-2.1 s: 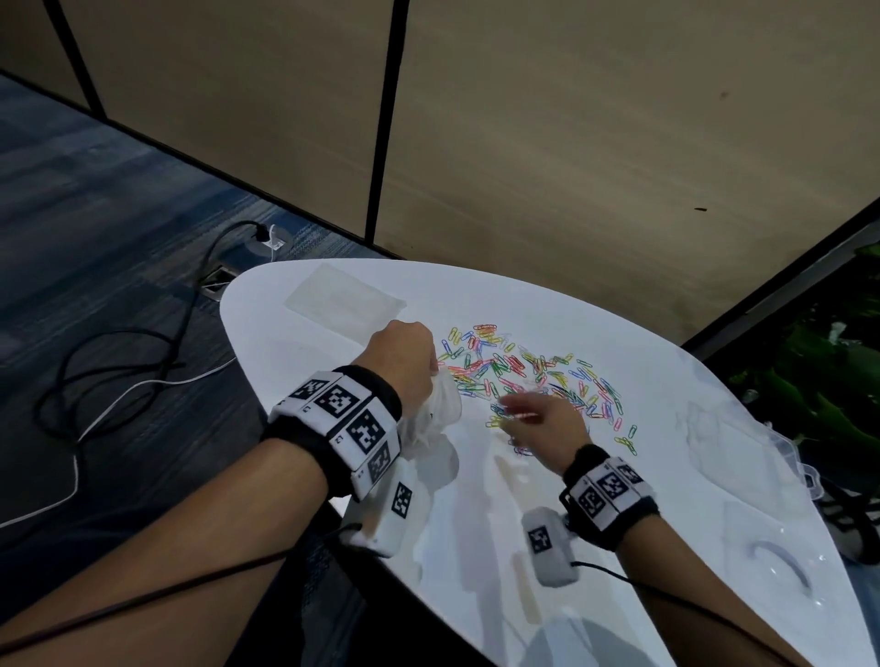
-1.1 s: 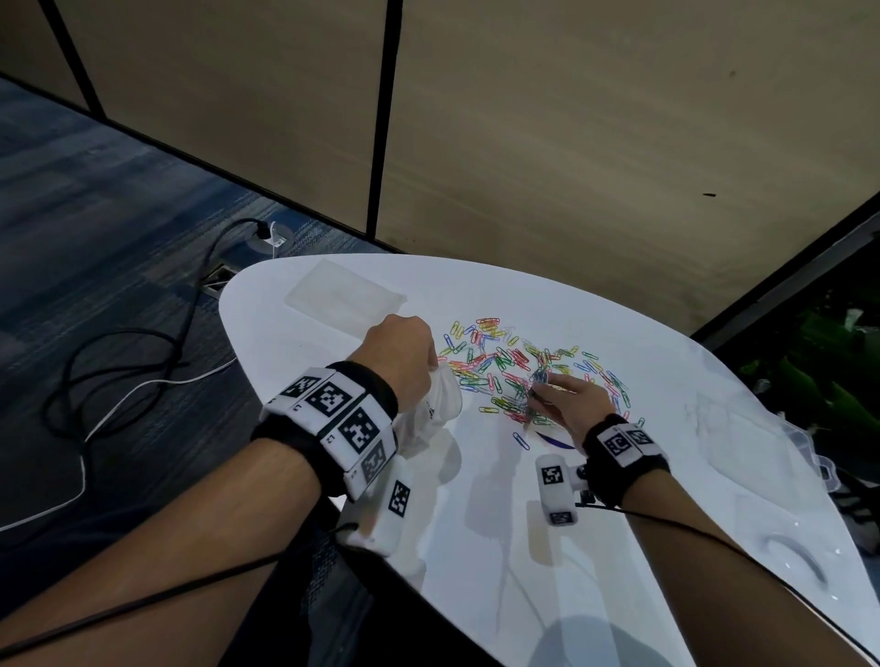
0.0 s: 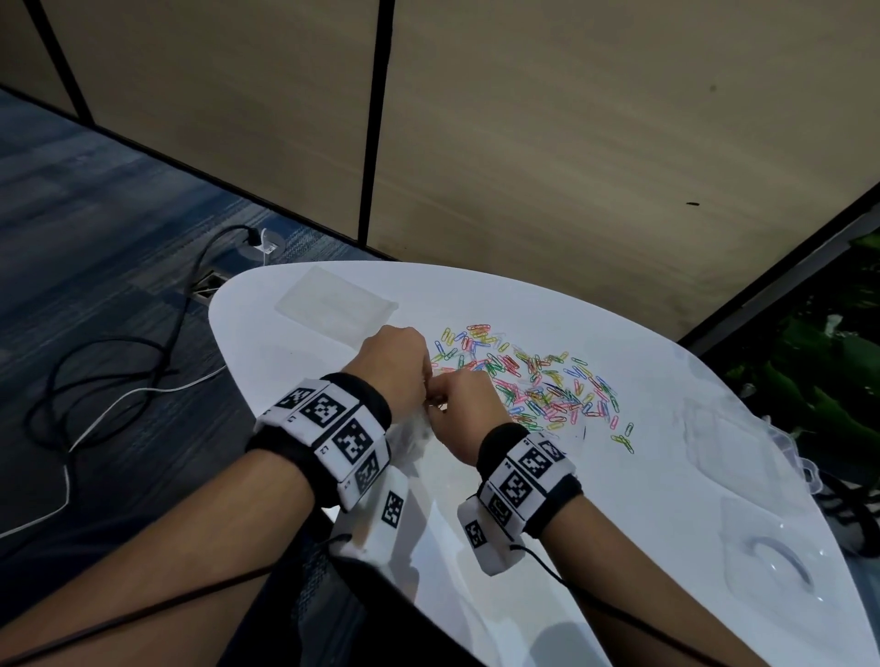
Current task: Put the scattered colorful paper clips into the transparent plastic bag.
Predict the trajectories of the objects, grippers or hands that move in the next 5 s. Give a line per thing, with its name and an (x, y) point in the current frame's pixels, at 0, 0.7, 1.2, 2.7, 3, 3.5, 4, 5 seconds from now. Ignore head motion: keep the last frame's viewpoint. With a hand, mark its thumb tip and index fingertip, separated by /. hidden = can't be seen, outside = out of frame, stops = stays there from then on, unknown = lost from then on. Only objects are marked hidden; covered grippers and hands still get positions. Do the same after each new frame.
transparent plastic bag: (414, 429) (408, 428) (415, 412) (401, 406) (386, 402) (393, 407) (406, 404) (390, 402)
left hand: (411, 379)/(428, 382) (416, 375)/(429, 372) (396, 371)/(415, 367) (381, 362)/(400, 364) (366, 359)/(382, 361) (375, 364)/(394, 364) (389, 359)/(406, 362) (373, 362)/(389, 360)
right hand: (437, 403)/(417, 409) (430, 412)/(414, 407) (496, 438)/(524, 415) (449, 361)/(434, 348) (421, 366)/(412, 346) (468, 392)/(467, 400) (445, 342)/(439, 334) (425, 354)/(416, 353)

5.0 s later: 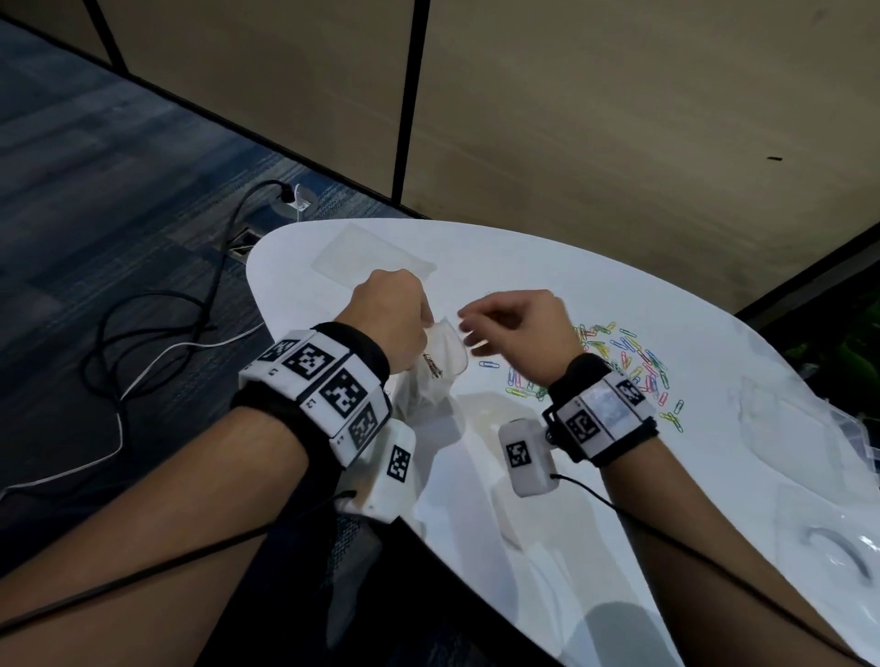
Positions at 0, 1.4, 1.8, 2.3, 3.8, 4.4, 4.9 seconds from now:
transparent plastic bag: (433, 367) (471, 375) (465, 395) (465, 373) (468, 376) (451, 394) (451, 397)
left hand: (416, 324)/(433, 323) (451, 332)/(470, 333) (479, 338)/(490, 337) (449, 320)/(469, 327) (454, 327)/(469, 331) (452, 337)/(469, 337) (455, 339)/(470, 337)
right hand: (471, 318)/(461, 317) (549, 316)/(541, 301) (489, 353)/(476, 346) (522, 317)/(515, 309) (492, 320)/(491, 310) (474, 360)/(453, 368) (468, 367)/(456, 375)

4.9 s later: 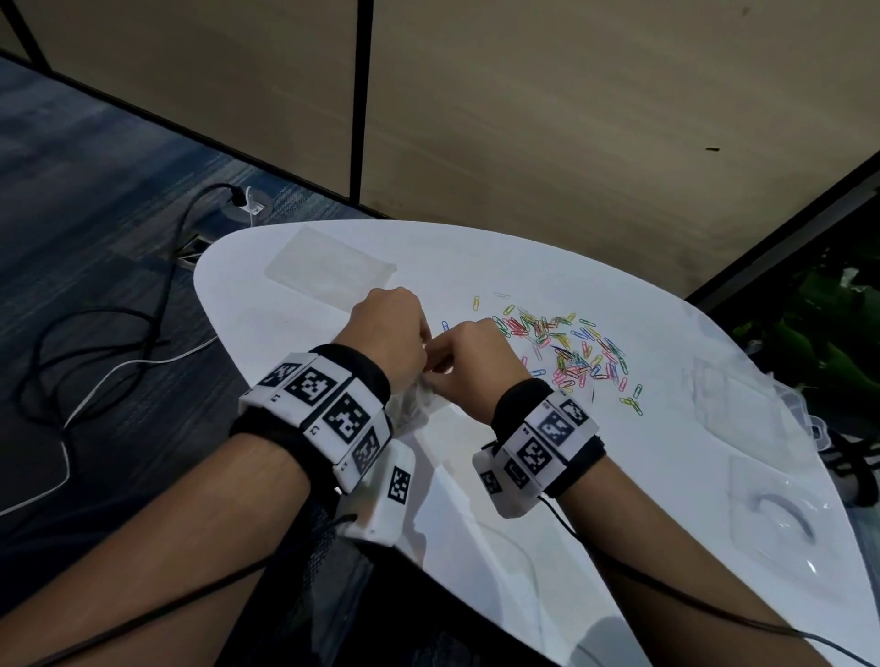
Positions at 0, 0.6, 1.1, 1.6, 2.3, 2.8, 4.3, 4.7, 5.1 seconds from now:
transparent plastic bag: (414, 400) (404, 374) (422, 379) (428, 381) (423, 367) (423, 370) (434, 394) (444, 380) (444, 380)
left hand: (415, 342)/(430, 339) (381, 330)/(399, 327) (406, 336)/(421, 334) (419, 337)/(430, 336) (400, 332)/(408, 330) (401, 329)/(408, 325) (433, 340)/(448, 341) (423, 339)/(442, 335) (424, 338)/(442, 335)
right hand: (430, 369)/(418, 378) (469, 361)/(463, 334) (518, 367)/(519, 376) (456, 352)/(449, 344) (518, 339)/(507, 330) (495, 413)/(489, 375) (468, 363)/(445, 357) (512, 298)/(518, 282) (492, 338)/(483, 310)

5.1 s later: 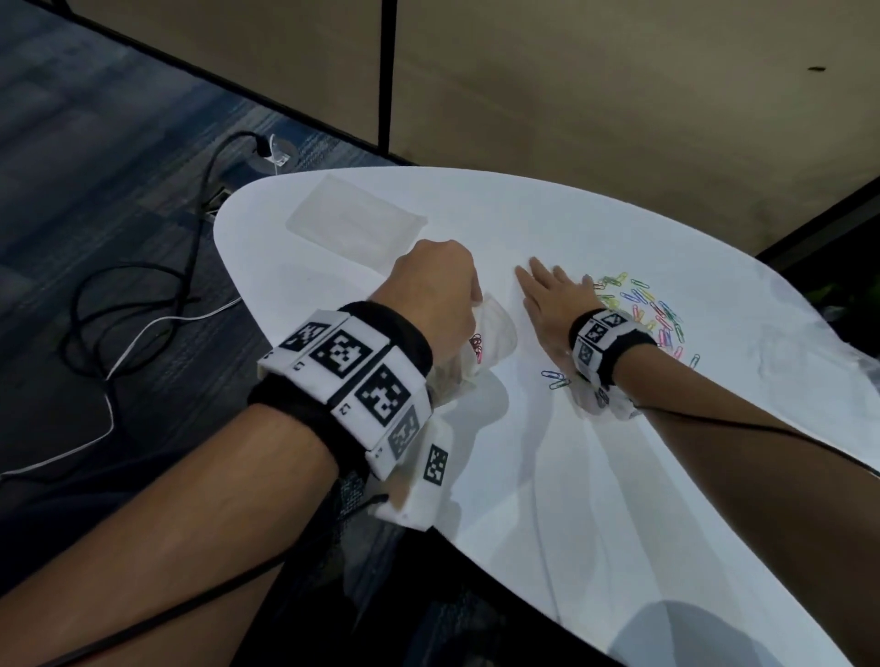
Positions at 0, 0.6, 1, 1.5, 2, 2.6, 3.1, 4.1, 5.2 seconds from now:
transparent plastic bag: (477, 347) (488, 349) (537, 354) (542, 377) (512, 349) (528, 354) (554, 355) (576, 346) (548, 346)
colorful paper clips: (638, 311) (582, 327) (660, 313) (660, 313) (660, 313) (623, 331) (645, 333) stops
left hand: (456, 298)/(477, 296) (473, 301)/(491, 299) (524, 310)/(538, 308) (548, 318)/(562, 321) (491, 297)/(508, 295) (507, 306)/(525, 301) (539, 317)/(543, 310) (564, 287)/(571, 298) (545, 291)/(553, 300)
right hand: (530, 299)/(521, 269) (591, 299)/(589, 293) (581, 307)/(566, 303) (564, 332)/(546, 334) (562, 315)/(552, 287) (624, 337)/(621, 337) (643, 312)/(631, 309) (697, 332)/(687, 322) (646, 373)/(638, 376)

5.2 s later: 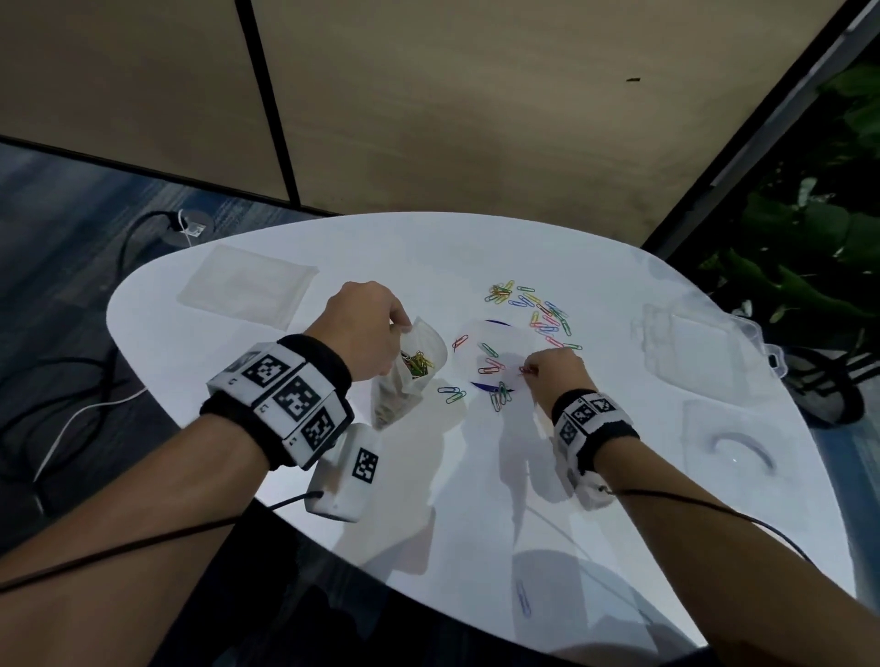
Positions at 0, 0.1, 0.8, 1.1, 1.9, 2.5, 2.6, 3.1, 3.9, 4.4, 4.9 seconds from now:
transparent plastic bag: (408, 370) (410, 370) (398, 390) (404, 367) (410, 366) (419, 360) (415, 361) (400, 365) (381, 370) (395, 373) (402, 374)
colorful paper clips: (523, 330) (523, 330) (523, 330) (523, 330) (529, 342) (463, 327) (445, 333) (476, 387) (476, 387) (538, 372) (493, 339)
left hand: (393, 323)/(407, 328) (396, 323)/(409, 329) (404, 327)/(424, 342) (380, 321)/(397, 321) (391, 323)/(409, 324) (395, 325)/(413, 326) (395, 324)/(411, 326) (385, 320)/(398, 323) (361, 328)/(379, 324) (378, 332)/(395, 333) (381, 333)/(401, 336)
right hand: (534, 371)/(531, 375) (538, 363)/(537, 368) (430, 357)/(411, 353) (460, 331)/(452, 301) (541, 343)/(536, 341) (460, 309)/(451, 311) (439, 317)/(433, 321) (426, 328)/(399, 332) (459, 426)/(451, 378) (531, 409)/(522, 408) (497, 334)/(494, 331)

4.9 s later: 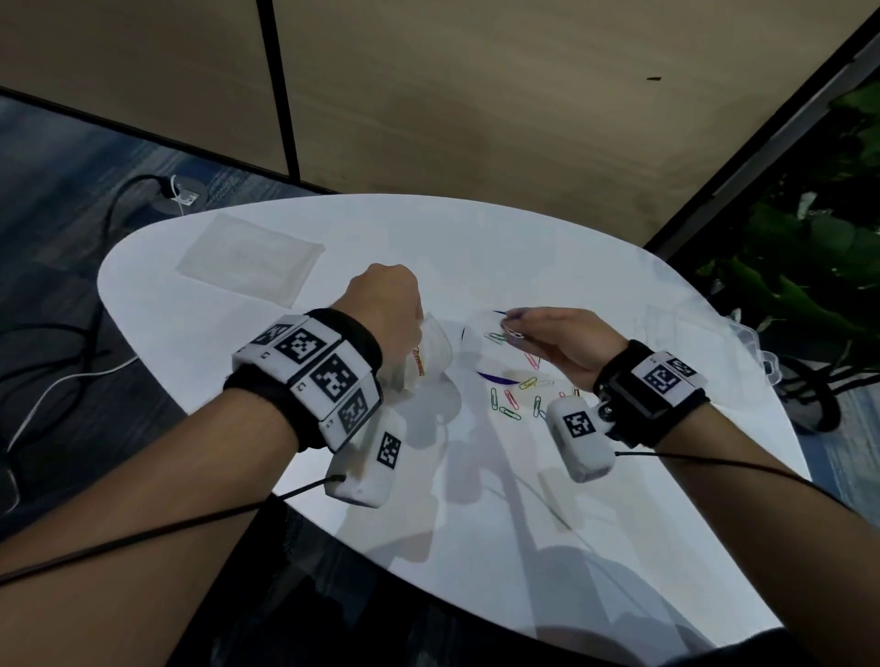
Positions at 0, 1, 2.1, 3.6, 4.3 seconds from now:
colorful paper clips: (514, 330) (510, 402) (517, 405) (523, 406) (500, 384)
left hand: (401, 316)/(419, 321) (396, 313)/(405, 315) (406, 318)/(422, 321) (382, 319)/(403, 323) (383, 324)/(401, 324)
right hand: (513, 325)/(508, 322) (478, 337)/(492, 313) (544, 393)/(534, 398) (499, 431)/(533, 401) (510, 400)/(503, 405)

